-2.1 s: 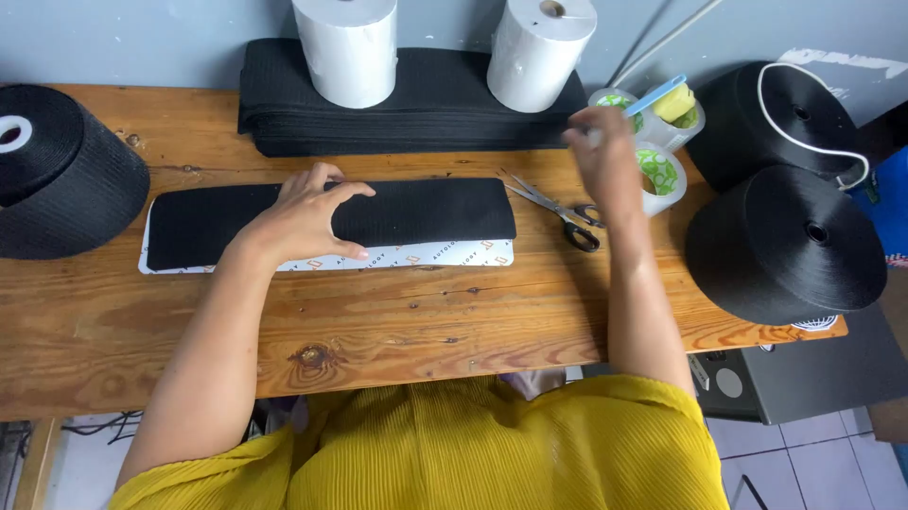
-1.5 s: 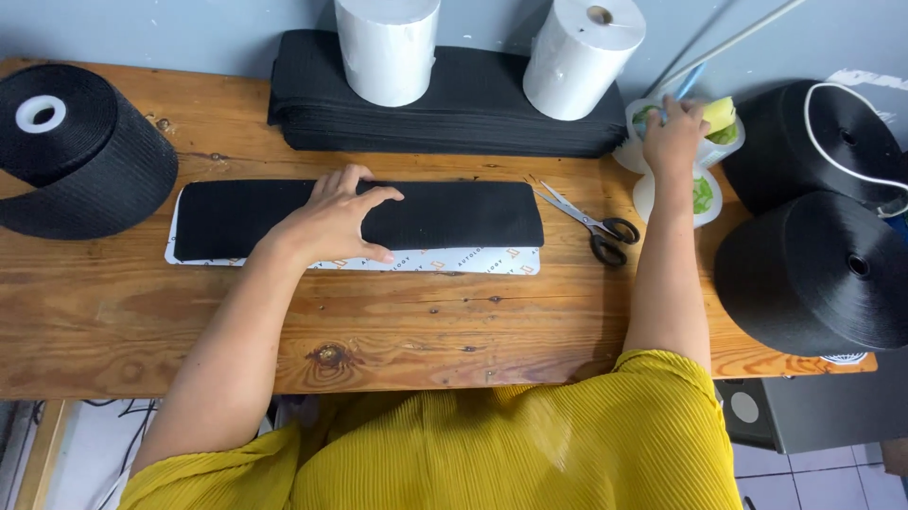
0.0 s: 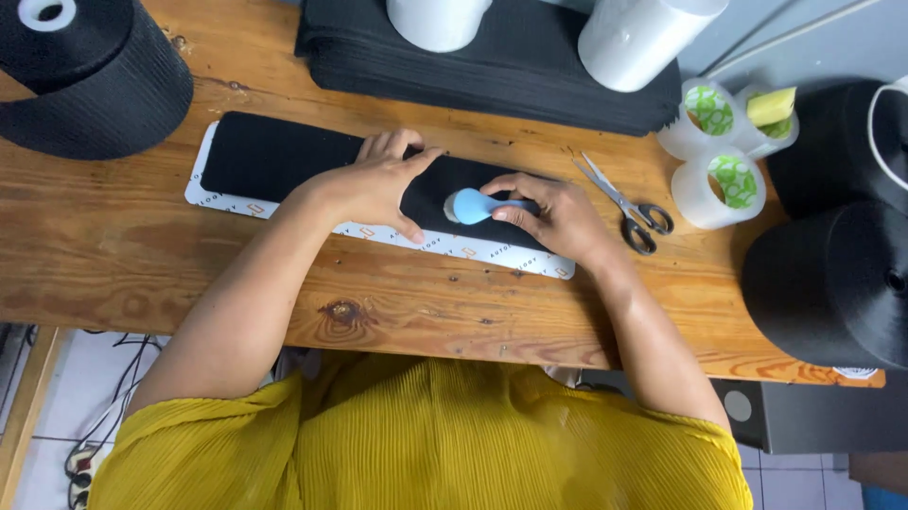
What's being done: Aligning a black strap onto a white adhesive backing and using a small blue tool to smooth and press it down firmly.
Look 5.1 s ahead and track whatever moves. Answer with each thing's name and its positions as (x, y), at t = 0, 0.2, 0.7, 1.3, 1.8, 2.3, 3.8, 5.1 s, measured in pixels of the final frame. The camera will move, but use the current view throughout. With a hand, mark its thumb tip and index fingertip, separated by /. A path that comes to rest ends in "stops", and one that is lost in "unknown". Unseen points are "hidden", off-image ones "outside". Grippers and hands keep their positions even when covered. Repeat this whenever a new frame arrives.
small light-blue brush: (485, 207) (483, 214) (469, 210) (505, 145) (501, 158) (471, 174) (501, 147) (498, 146)
left hand: (425, 248)/(435, 157) (430, 244)/(435, 159) (427, 243)/(437, 158) (422, 237)/(429, 155) (429, 239)/(436, 151) (432, 224)/(436, 155) (421, 243)/(431, 160) (421, 245)/(430, 163)
right hand: (484, 211)/(478, 182) (491, 216)/(486, 195) (473, 216)/(478, 203) (512, 163)/(523, 148) (514, 173)/(520, 162) (477, 199)/(489, 184) (509, 170)/(531, 164) (501, 167)/(527, 162)

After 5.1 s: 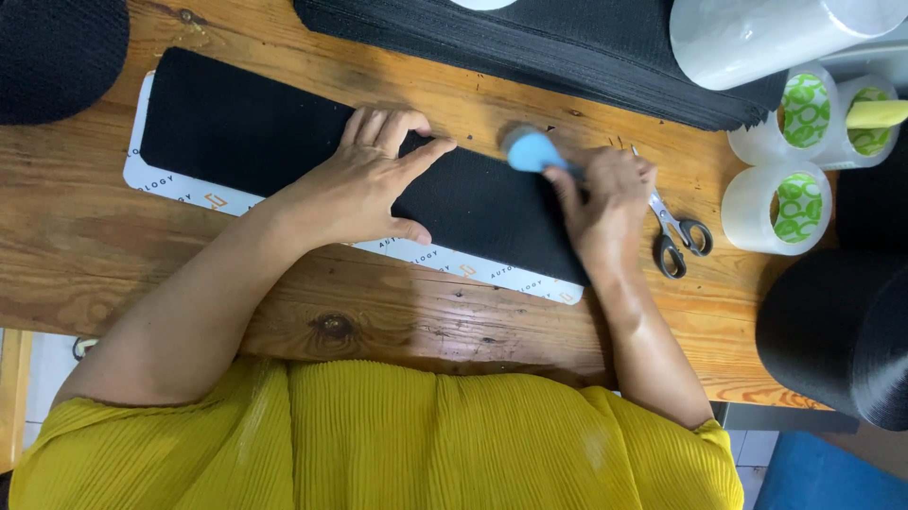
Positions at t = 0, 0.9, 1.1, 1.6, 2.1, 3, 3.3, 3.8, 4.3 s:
small light-blue brush: (539, 154) (525, 155) (530, 157) (527, 165) (506, 196) (542, 149) (489, 206) (489, 209) (483, 215)
right hand: (536, 167)/(569, 165) (535, 171)/(562, 176) (542, 175)/(567, 189) (537, 173)/(552, 177) (520, 210)/(526, 200) (545, 166)/(575, 180) (503, 212)/(510, 207) (502, 212)/(511, 207) (499, 218)/(501, 211)

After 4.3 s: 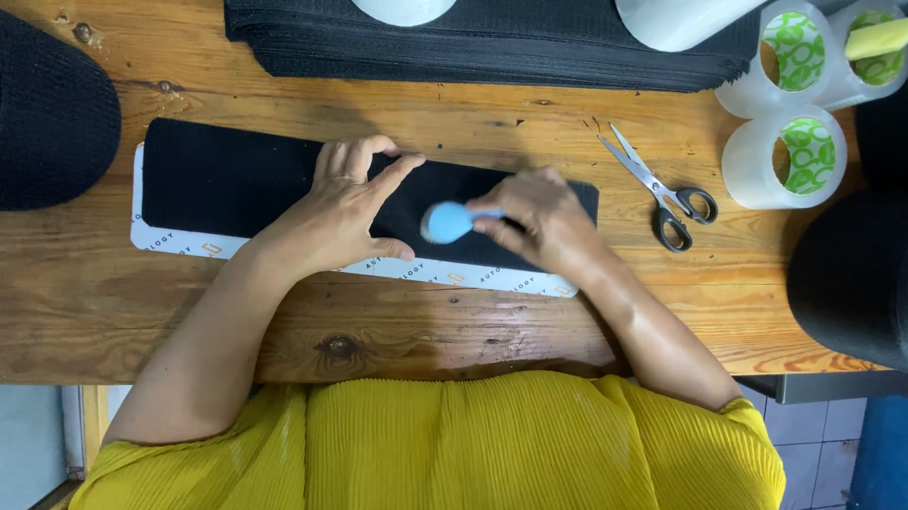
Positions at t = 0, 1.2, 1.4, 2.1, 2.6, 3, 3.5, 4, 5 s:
small light-blue brush: (458, 221) (514, 140) (468, 216) (481, 171) (497, 152) (476, 191) (474, 190) (475, 190) (479, 172)
right hand: (474, 221)/(475, 215) (517, 152)/(536, 147) (483, 217)/(484, 212) (495, 181)/(515, 174) (503, 166)/(529, 166) (494, 193)/(501, 191) (490, 193)/(497, 185) (491, 196)/(494, 183) (498, 177)/(518, 177)

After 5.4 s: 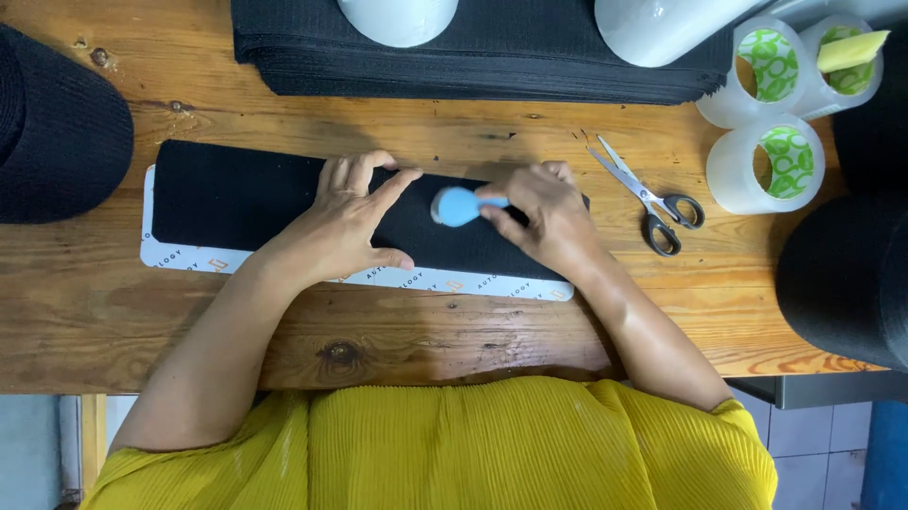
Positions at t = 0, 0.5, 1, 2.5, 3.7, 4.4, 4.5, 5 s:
small light-blue brush: (465, 205) (555, 137) (519, 232) (552, 163) (512, 204) (528, 164) (521, 192) (525, 188)
left hand: (415, 272)/(412, 177) (400, 277)/(400, 177) (448, 278)/(444, 186) (444, 279)/(444, 179) (442, 277)/(442, 180) stops
right hand: (480, 209)/(487, 202) (558, 146)/(573, 129) (523, 229)/(526, 214) (556, 176)/(573, 157) (514, 211)/(531, 192) (530, 181)/(543, 153) (527, 205)/(535, 175) (531, 200)/(541, 173)

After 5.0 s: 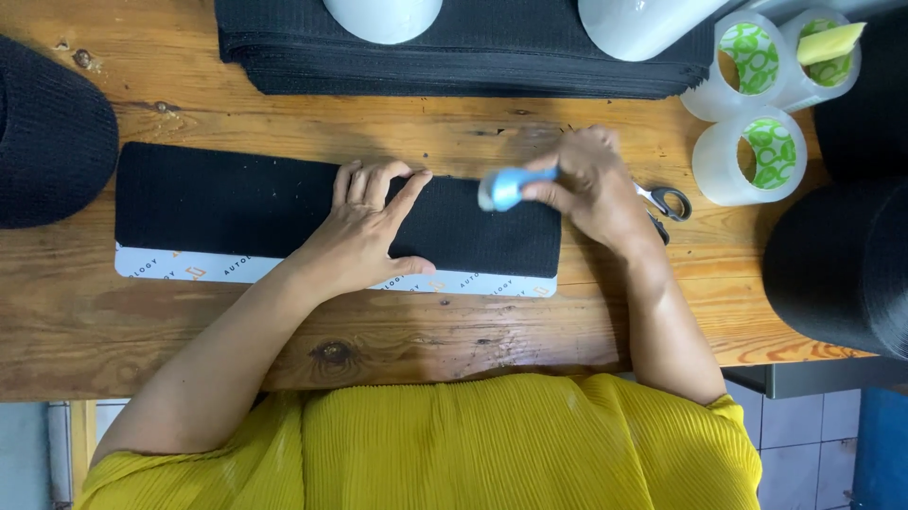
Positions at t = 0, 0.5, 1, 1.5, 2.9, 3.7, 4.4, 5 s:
small light-blue brush: (514, 184) (517, 200) (502, 211) (501, 198) (505, 200) (511, 148) (471, 166) (446, 203)
left hand: (430, 272)/(430, 172) (430, 271)/(429, 175) (431, 271)/(430, 174) (431, 271)/(430, 173) (432, 267)/(427, 170) (419, 262)/(421, 160) (430, 261)/(425, 146) (429, 272)/(418, 147)
right hand: (520, 196)/(529, 169) (521, 209)/(530, 189) (505, 221)/(512, 197) (500, 209)/(531, 189) (510, 212)/(519, 189) (519, 163)/(538, 155) (474, 179)/(510, 191) (455, 211)/(470, 211)

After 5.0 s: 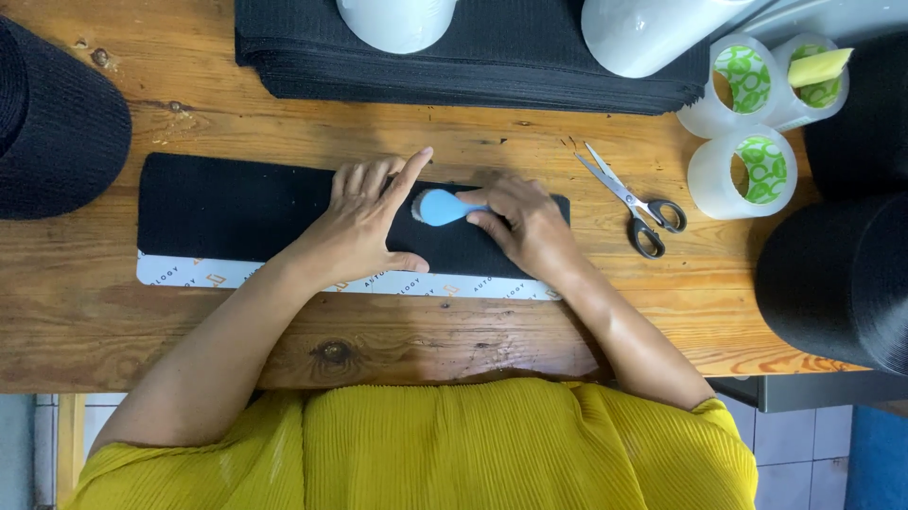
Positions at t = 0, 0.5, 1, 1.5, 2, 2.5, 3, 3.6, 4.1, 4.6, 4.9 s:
small light-blue brush: (450, 207) (454, 199) (455, 197) (457, 203) (458, 200) (530, 186) (538, 160) (517, 195) (518, 187) (506, 172) (506, 163)
left hand: (431, 275)/(425, 153) (433, 275)/(426, 152) (433, 278)/(428, 154) (434, 278)/(428, 154) (433, 277)/(431, 154) (430, 275)/(429, 158) (431, 276)/(430, 158) (431, 274)/(432, 161) (430, 276)/(435, 164) (430, 276)/(434, 164) (433, 279)/(441, 167)
right hand: (459, 215)/(473, 216) (466, 210)/(475, 208) (466, 208)/(480, 211) (477, 205)/(493, 208) (471, 208)/(475, 202) (537, 192)/(547, 176) (533, 179)/(557, 159) (523, 200)/(534, 186) (523, 195)/(537, 180) (512, 184)/(530, 173) (508, 175)/(532, 168)

